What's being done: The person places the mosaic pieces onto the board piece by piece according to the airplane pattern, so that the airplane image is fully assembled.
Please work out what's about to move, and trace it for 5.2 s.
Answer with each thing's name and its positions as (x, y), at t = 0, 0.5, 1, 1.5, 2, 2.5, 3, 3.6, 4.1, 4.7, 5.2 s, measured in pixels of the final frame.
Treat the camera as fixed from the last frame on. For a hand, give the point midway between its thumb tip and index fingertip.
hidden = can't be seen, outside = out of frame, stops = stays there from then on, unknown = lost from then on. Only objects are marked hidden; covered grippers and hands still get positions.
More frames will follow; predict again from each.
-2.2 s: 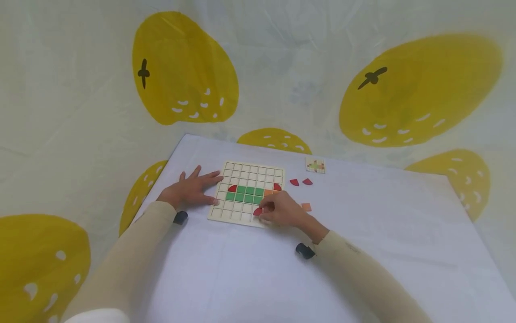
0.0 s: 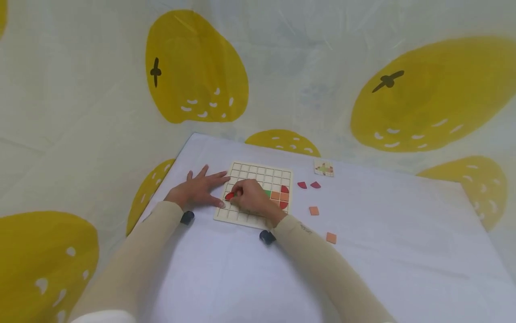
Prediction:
orange square mosaic piece: (314, 211) (314, 211) (314, 211) (314, 211) (314, 211) (314, 211) (314, 211) (312, 210) (301, 204) (286, 198) (277, 195)
right hand: (235, 198) (234, 198) (234, 197) (233, 197) (243, 194) (283, 201) (320, 211) (317, 212) (307, 207) (293, 202) (284, 198)

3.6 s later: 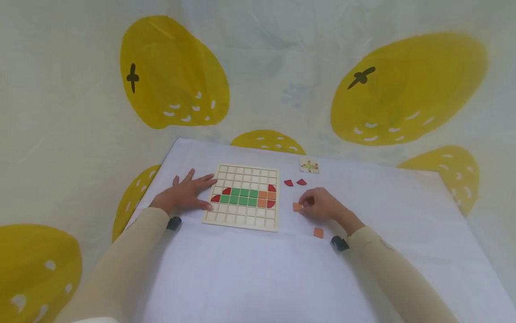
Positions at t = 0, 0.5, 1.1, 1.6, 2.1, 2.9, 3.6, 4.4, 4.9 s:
orange square mosaic piece: (298, 207) (287, 202) (273, 197) (264, 194) (259, 190) (251, 187) (248, 186) stops
right hand: (303, 209) (293, 205) (279, 200) (270, 197) (263, 193) (256, 189) (253, 187) stops

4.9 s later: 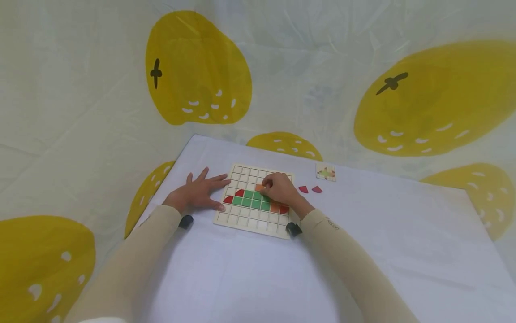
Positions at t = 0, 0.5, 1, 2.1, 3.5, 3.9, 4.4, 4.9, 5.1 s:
red quarter-circle mosaic piece: (317, 189) (317, 189) hidden (314, 189) (310, 189) (304, 187) (298, 186) (292, 186) (289, 186)
right hand: (265, 189) (269, 187) (310, 185) (322, 192) (316, 190) (311, 188) (304, 187) (296, 188) (294, 188)

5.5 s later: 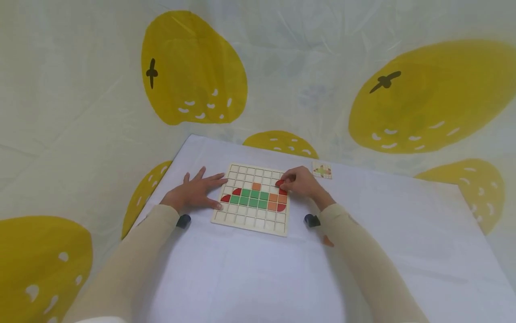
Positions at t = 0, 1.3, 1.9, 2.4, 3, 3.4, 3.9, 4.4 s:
red quarter-circle mosaic piece: (280, 183) (264, 178) (260, 178) stops
right hand: (285, 185) (269, 181) (265, 180) (264, 180) (263, 180) (263, 179) (268, 177) (278, 182)

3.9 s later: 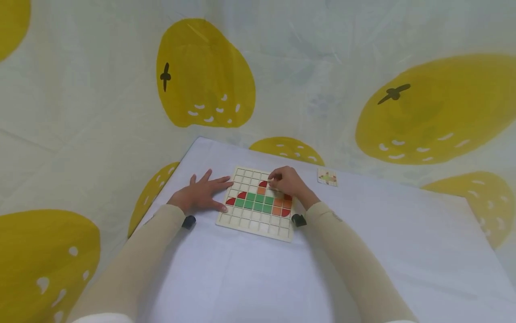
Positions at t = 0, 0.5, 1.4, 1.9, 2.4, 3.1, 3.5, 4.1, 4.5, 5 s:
orange square mosaic piece: (332, 249) (332, 249) (332, 249) (332, 247) (331, 247) (329, 246) (321, 241) (307, 238) (300, 234) (292, 233)
right hand: (274, 182) (283, 187) (336, 235) (337, 250) (337, 249) (335, 250) (327, 245) (312, 241) (304, 237) (298, 235)

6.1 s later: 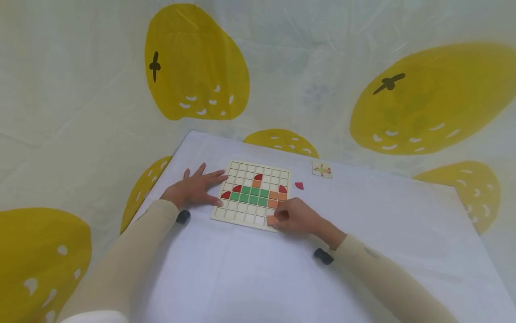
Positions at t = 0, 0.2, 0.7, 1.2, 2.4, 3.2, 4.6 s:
orange square mosaic piece: (272, 221) (268, 219) (261, 216) (257, 213) (252, 209) stops
right hand: (277, 224) (273, 223) (266, 219) (262, 217) (257, 213) (264, 207) (307, 187)

